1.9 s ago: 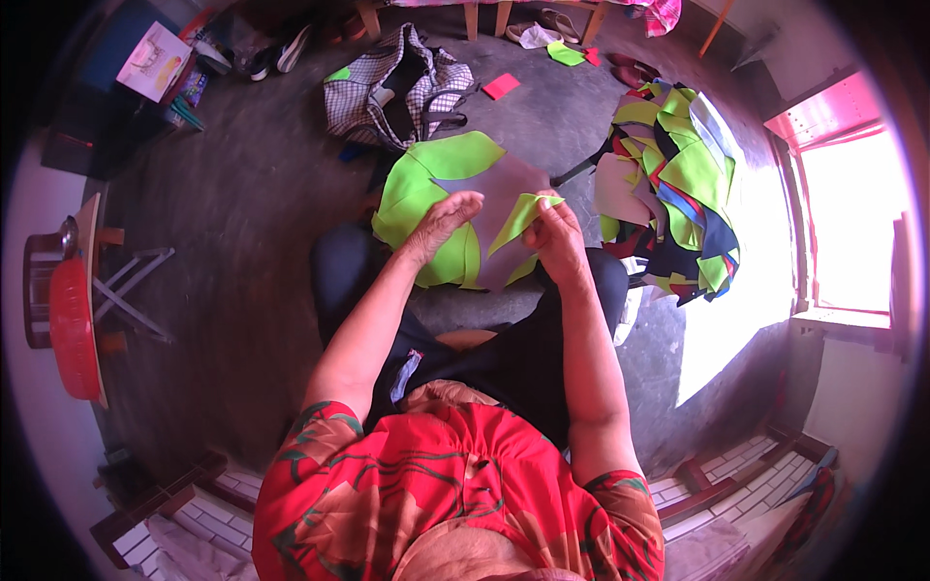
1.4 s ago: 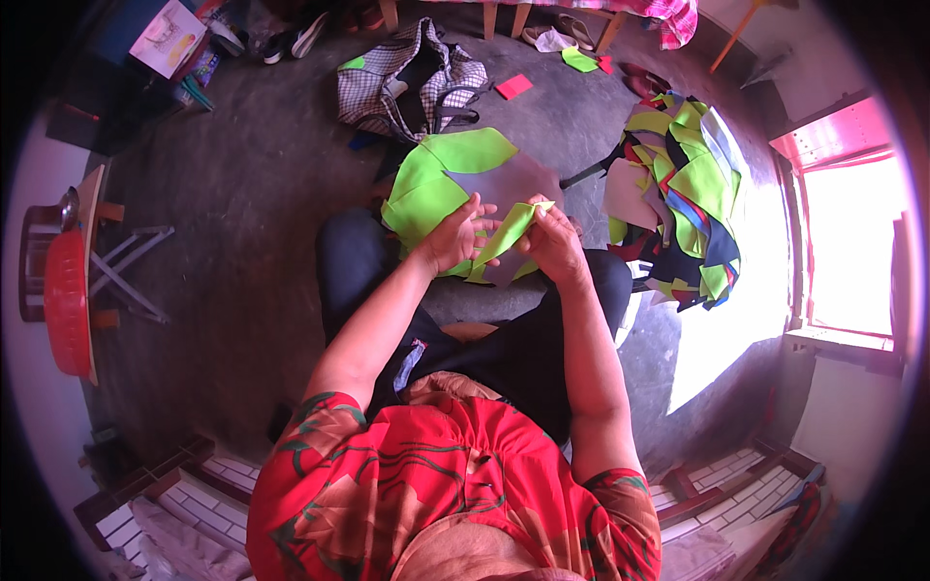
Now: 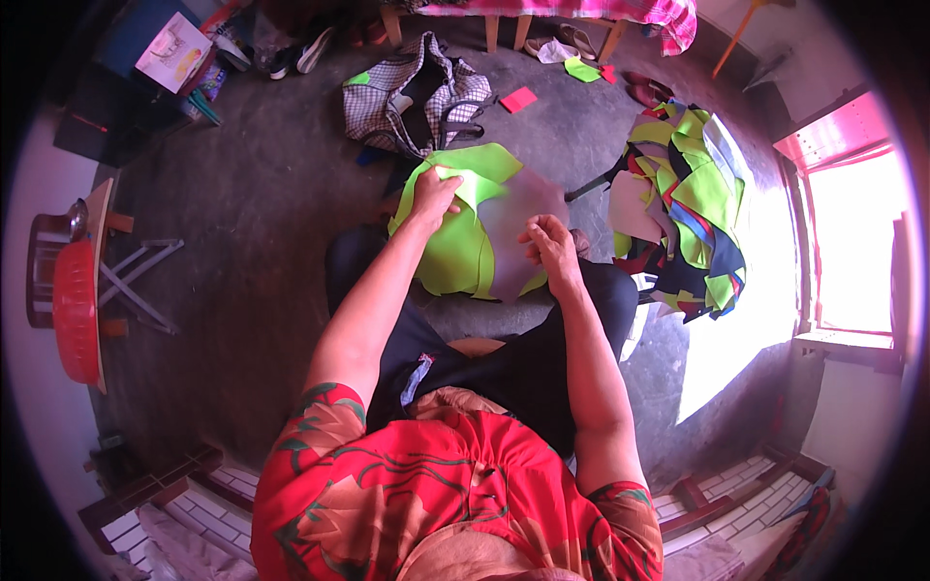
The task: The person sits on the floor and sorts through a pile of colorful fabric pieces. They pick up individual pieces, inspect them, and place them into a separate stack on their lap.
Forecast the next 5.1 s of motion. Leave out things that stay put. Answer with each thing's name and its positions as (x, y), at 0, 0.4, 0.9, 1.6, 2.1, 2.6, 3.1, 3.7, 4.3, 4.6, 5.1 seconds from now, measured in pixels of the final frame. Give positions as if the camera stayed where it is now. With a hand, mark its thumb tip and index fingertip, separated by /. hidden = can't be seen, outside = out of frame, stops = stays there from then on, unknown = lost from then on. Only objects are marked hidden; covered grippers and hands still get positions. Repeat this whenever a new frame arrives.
small neon green fabric piece: (466, 186) (459, 143) (435, 179) stops
rounded neon green fabric piece: hidden hidden hidden hidden hidden hidden hidden (723, 199) (734, 207) (784, 220) (771, 183)
large neon green fabric piece: (711, 190) (711, 190) (711, 190) (711, 190) (711, 190) (711, 190) (711, 190) (715, 200) (718, 203) (739, 207) (749, 212)
left hand: (461, 178)/(460, 171) (444, 133)/(441, 128) (405, 188)/(404, 187) (441, 215)/(437, 188) (446, 236)/(442, 202) stops
right hand: (532, 224)/(529, 226) (532, 227)/(528, 227) (531, 227)/(528, 227) (525, 227)/(523, 229) (522, 231)/(522, 230) (710, 229)/(717, 224) (729, 214)/(758, 224) (745, 210)/(749, 216) (759, 219)/(764, 223) (803, 243)/(804, 241) (801, 210)/(790, 197)

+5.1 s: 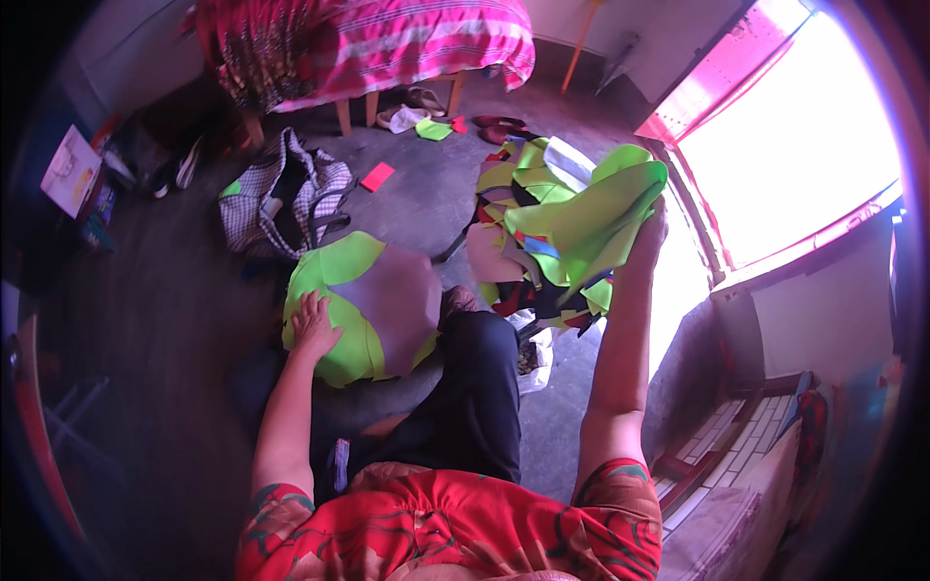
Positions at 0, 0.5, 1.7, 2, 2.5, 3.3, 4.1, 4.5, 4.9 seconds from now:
rounded neon green fabric piece: (618, 182) (389, 322) (362, 330) (357, 324) (299, 295) (347, 267) (337, 266) stops
large neon green fabric piece: (584, 227) (404, 359) (377, 347) (373, 351) (368, 348) (367, 347) (375, 330) (367, 315) (368, 309)
left hand: (339, 332)/(324, 300) (364, 330)/(366, 302) (345, 312)/(356, 300) (338, 309)/(347, 300) (270, 276)/(277, 267) (323, 285)/(318, 280) (369, 337)/(363, 303) (343, 318)/(342, 304) (323, 296)/(320, 290)
right hand: (656, 192)/(641, 185) (407, 292)/(395, 295) (391, 290)/(383, 281) (380, 299)/(382, 296) (377, 327)/(384, 318) (375, 334)/(381, 324) (393, 285)/(385, 292) (412, 270)/(406, 272) (418, 270)/(424, 266)

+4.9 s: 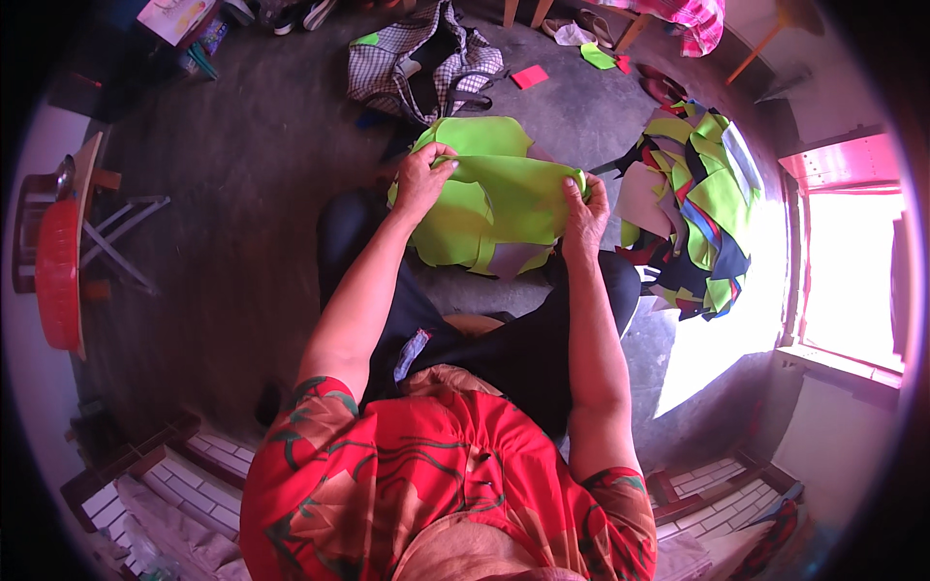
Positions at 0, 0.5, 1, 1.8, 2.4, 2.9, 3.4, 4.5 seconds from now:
large neon green fabric piece: (511, 196) (492, 217) (492, 215) (476, 208) (483, 209) (492, 199) stops
left hand: (453, 165)/(452, 159) (448, 198)/(450, 194) (440, 205)/(439, 198) (404, 186)/(405, 174) (456, 233)/(467, 217) (456, 236)/(468, 218) (451, 235)/(463, 218) (447, 236)/(460, 213)
right hand: (568, 179)/(574, 178) (546, 195)/(538, 194) (534, 207)/(543, 190) (529, 222)/(532, 204) (507, 243)/(512, 220) (537, 180)/(561, 152) (500, 217)/(507, 199) (692, 176)/(706, 156)

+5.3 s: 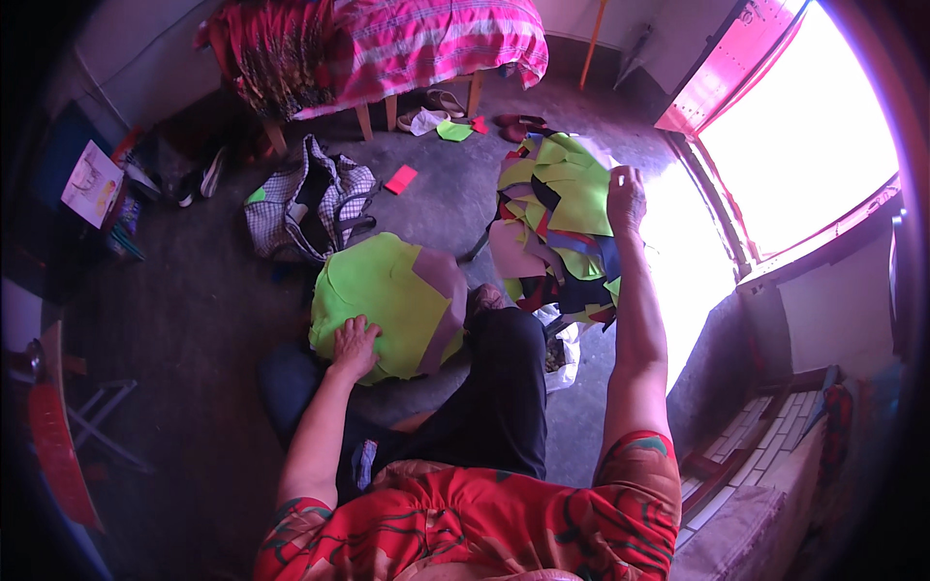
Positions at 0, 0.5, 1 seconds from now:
pale grey-white fabric piece: (602, 157) (574, 177) (586, 175)
right hand: (616, 172)/(616, 173) (548, 228)/(580, 211) (580, 214)/(587, 217)

